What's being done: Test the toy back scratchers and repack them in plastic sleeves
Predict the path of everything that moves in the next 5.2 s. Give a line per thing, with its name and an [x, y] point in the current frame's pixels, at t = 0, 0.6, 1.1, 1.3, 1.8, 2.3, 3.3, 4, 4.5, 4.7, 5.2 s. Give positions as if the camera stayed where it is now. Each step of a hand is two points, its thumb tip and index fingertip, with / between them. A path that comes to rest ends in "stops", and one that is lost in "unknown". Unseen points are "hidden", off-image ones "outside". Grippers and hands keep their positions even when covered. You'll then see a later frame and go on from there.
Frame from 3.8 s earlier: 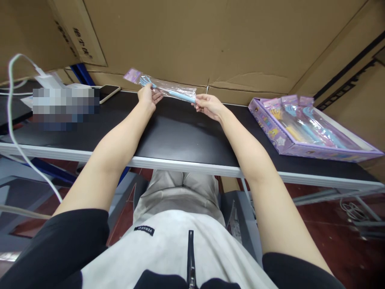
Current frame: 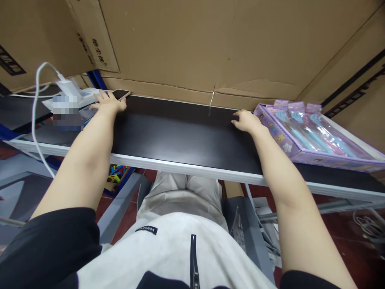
blue toy back scratcher: [293, 131] [293, 131] [293, 131] [293, 131] [293, 131] [293, 131] [288, 121] [296, 89] [261, 78] [251, 91] [250, 93]
clear plastic sleeve: [292, 128] [292, 128] [292, 128] [292, 128] [292, 128] [292, 128] [286, 119] [299, 78] [262, 68] [247, 84] [247, 86]
small purple header card: [281, 105] [281, 105] [281, 105] [281, 105] [281, 105] [281, 105] [276, 106] [303, 39] [261, 28] [228, 60] [226, 70]
left hand: [126, 98]/[108, 92] [157, 102]/[152, 94] [164, 114]/[163, 109] [164, 114]/[163, 109] [164, 115]/[163, 109] [164, 115]/[163, 109] [164, 115]/[163, 109] [163, 115]/[162, 110] [163, 115]/[161, 109] [167, 112]/[168, 105] [168, 111]/[166, 102]
right hand: [232, 122]/[232, 115] [231, 125]/[230, 120] [231, 125]/[230, 121] [231, 126]/[230, 121] [231, 126]/[228, 121] [231, 126]/[229, 121] [275, 117]/[284, 115] [292, 103]/[298, 92] [257, 96]/[256, 89] [252, 103]/[251, 97] [250, 106]/[250, 101]

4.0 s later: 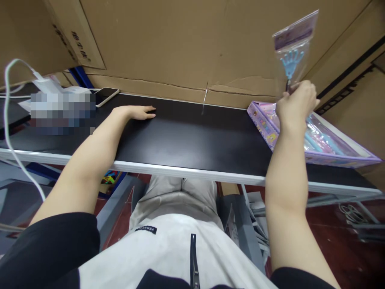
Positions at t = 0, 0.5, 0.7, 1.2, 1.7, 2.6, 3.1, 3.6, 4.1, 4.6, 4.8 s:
blue toy back scratcher: [288, 87] [252, 75] [243, 88] [242, 90] [234, 70] [222, 100] [215, 102] [212, 108] [211, 107] [200, 104] [178, 104]
clear plastic sleeve: [291, 75] [253, 65] [239, 81] [239, 83] [235, 66] [231, 94] [223, 97] [218, 106] [218, 110] [244, 100] [252, 100]
small purple header card: [295, 33] [252, 20] [219, 55] [218, 66] [232, 67] [265, 71] [256, 81] [247, 96] [248, 97] [280, 101] [291, 100]
left hand: [154, 114]/[154, 108] [154, 114]/[153, 107] [157, 112]/[159, 103] [158, 110]/[157, 100] [174, 100]/[175, 93] [193, 119]/[193, 116] [192, 117]/[189, 117] [190, 116]/[190, 116] [189, 114]/[189, 115] [181, 109]/[180, 107] [177, 108]/[172, 103]
right hand: [284, 101]/[290, 89] [249, 94]/[248, 86] [244, 101]/[244, 94] [243, 103]/[242, 98] [227, 75]/[236, 78] [217, 89]/[222, 97] [210, 89]/[217, 100] [238, 84]/[228, 97] [244, 93]/[239, 96] [276, 105]/[270, 98] [282, 104]/[277, 99]

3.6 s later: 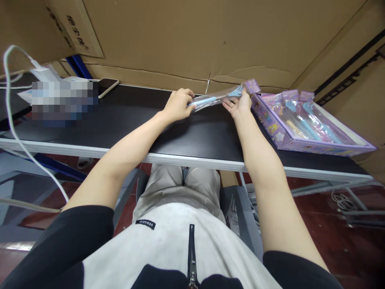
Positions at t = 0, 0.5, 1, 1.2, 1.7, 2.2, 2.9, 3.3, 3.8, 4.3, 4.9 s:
blue toy back scratcher: [217, 99] [216, 98] [205, 94] [182, 95] [174, 101] [175, 90] stops
clear plastic sleeve: [222, 97] [222, 101] [247, 91] [255, 91] [227, 102] [202, 133] [186, 124] [186, 128] [181, 128] stops
small purple header card: [251, 87] [252, 88] [283, 92] [294, 91] [259, 85] [197, 97] [196, 88] [197, 93] [199, 96] [212, 84] [223, 105]
left hand: [194, 107]/[194, 107] [193, 106]/[193, 107] [185, 100]/[183, 98] [181, 100]/[175, 95] [175, 112]/[173, 108] unknown
right hand: [242, 74]/[231, 89] [248, 84]/[242, 88] [279, 96]/[273, 89] [285, 95]/[280, 90] [255, 84]/[251, 86] [196, 99]/[202, 100] [195, 94]/[196, 91] [195, 94]/[196, 91] [203, 92]/[206, 94] [215, 84]/[216, 86] [231, 96]/[236, 90]

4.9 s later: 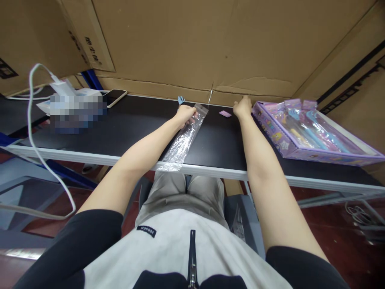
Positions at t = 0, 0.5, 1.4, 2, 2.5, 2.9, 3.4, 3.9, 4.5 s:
clear plastic sleeve: [184, 138] [185, 139] [186, 138] [190, 132] [191, 104] [136, 105] [128, 102] stops
small purple header card: [225, 114] [235, 114] [241, 115] [245, 115] stops
left hand: [195, 113]/[197, 115] [195, 114]/[197, 116] [195, 111]/[197, 112] [198, 100]/[195, 100] [198, 109]/[199, 88] [151, 108]/[140, 98] [135, 116]/[129, 110] [127, 116]/[126, 108] [152, 113]/[139, 106]
right hand: [233, 105]/[238, 99] [227, 115]/[231, 112] [230, 111]/[235, 102] [206, 110]/[200, 102] [214, 104]/[215, 91] [212, 110]/[213, 98] [214, 112]/[211, 103] [215, 113]/[212, 106] [215, 113]/[212, 107]

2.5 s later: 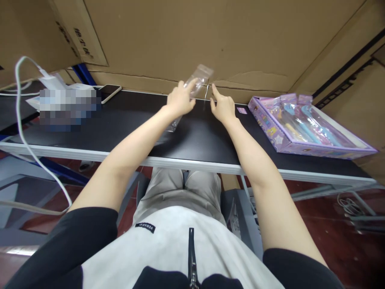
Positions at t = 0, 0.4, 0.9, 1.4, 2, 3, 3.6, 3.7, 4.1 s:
clear plastic sleeve: [186, 99] [131, 100] [123, 97] [118, 99] [120, 97] [116, 100] stops
left hand: [195, 104]/[195, 82] [147, 104]/[135, 93] [131, 113]/[124, 106] [123, 112]/[121, 104] [148, 109]/[135, 102] [141, 103]/[132, 98] [134, 103]/[122, 101] [135, 102]/[122, 99] [151, 95]/[144, 92]
right hand: [210, 99]/[211, 85] [208, 105]/[209, 93] [210, 107]/[208, 98] [212, 108]/[208, 101] [212, 108]/[208, 103] [295, 111]/[300, 112] [297, 122]/[299, 122] [296, 122]/[297, 122] unknown

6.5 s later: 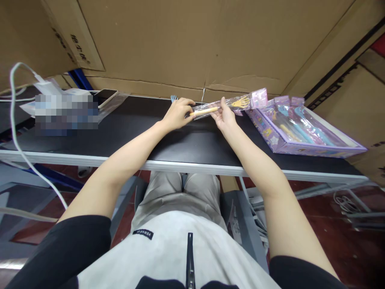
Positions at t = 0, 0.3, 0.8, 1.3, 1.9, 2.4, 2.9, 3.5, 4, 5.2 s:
yellow toy back scratcher: [220, 108] [213, 106] [208, 103] [179, 84] [162, 91] [164, 101] [167, 108] [167, 108] [169, 108] [171, 98]
clear plastic sleeve: [226, 105] [217, 106] [212, 106] [233, 99] [218, 110] [217, 110] [215, 112] [211, 115] [200, 121] [183, 140]
small purple header card: [259, 99] [247, 100] [243, 105] [266, 105] [249, 97] [248, 97] [246, 97] [241, 96] [209, 87] [186, 102]
left hand: [194, 117]/[192, 118] [189, 112]/[189, 113] [184, 104]/[184, 104] [168, 87]/[166, 82] [165, 89]/[165, 88] [169, 99]/[162, 96] [163, 120]/[161, 118] [165, 123]/[167, 116] [168, 124]/[169, 115] [187, 105]/[183, 105]
right hand: [225, 91]/[219, 101] [236, 89]/[227, 97] [240, 99]/[236, 98] [261, 106]/[255, 100] [249, 89]/[241, 94] [249, 89]/[240, 95] [248, 87]/[235, 94] [242, 87]/[232, 96] [206, 89]/[208, 92] [189, 100]/[191, 102]

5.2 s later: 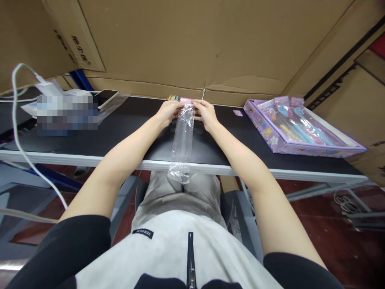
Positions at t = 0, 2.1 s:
clear plastic sleeve: [183, 140] [165, 128]
small purple header card: [186, 102] [240, 111]
left hand: [187, 106]/[183, 106] [171, 108]/[171, 103]
right hand: [189, 100]/[191, 102] [246, 112]/[244, 109]

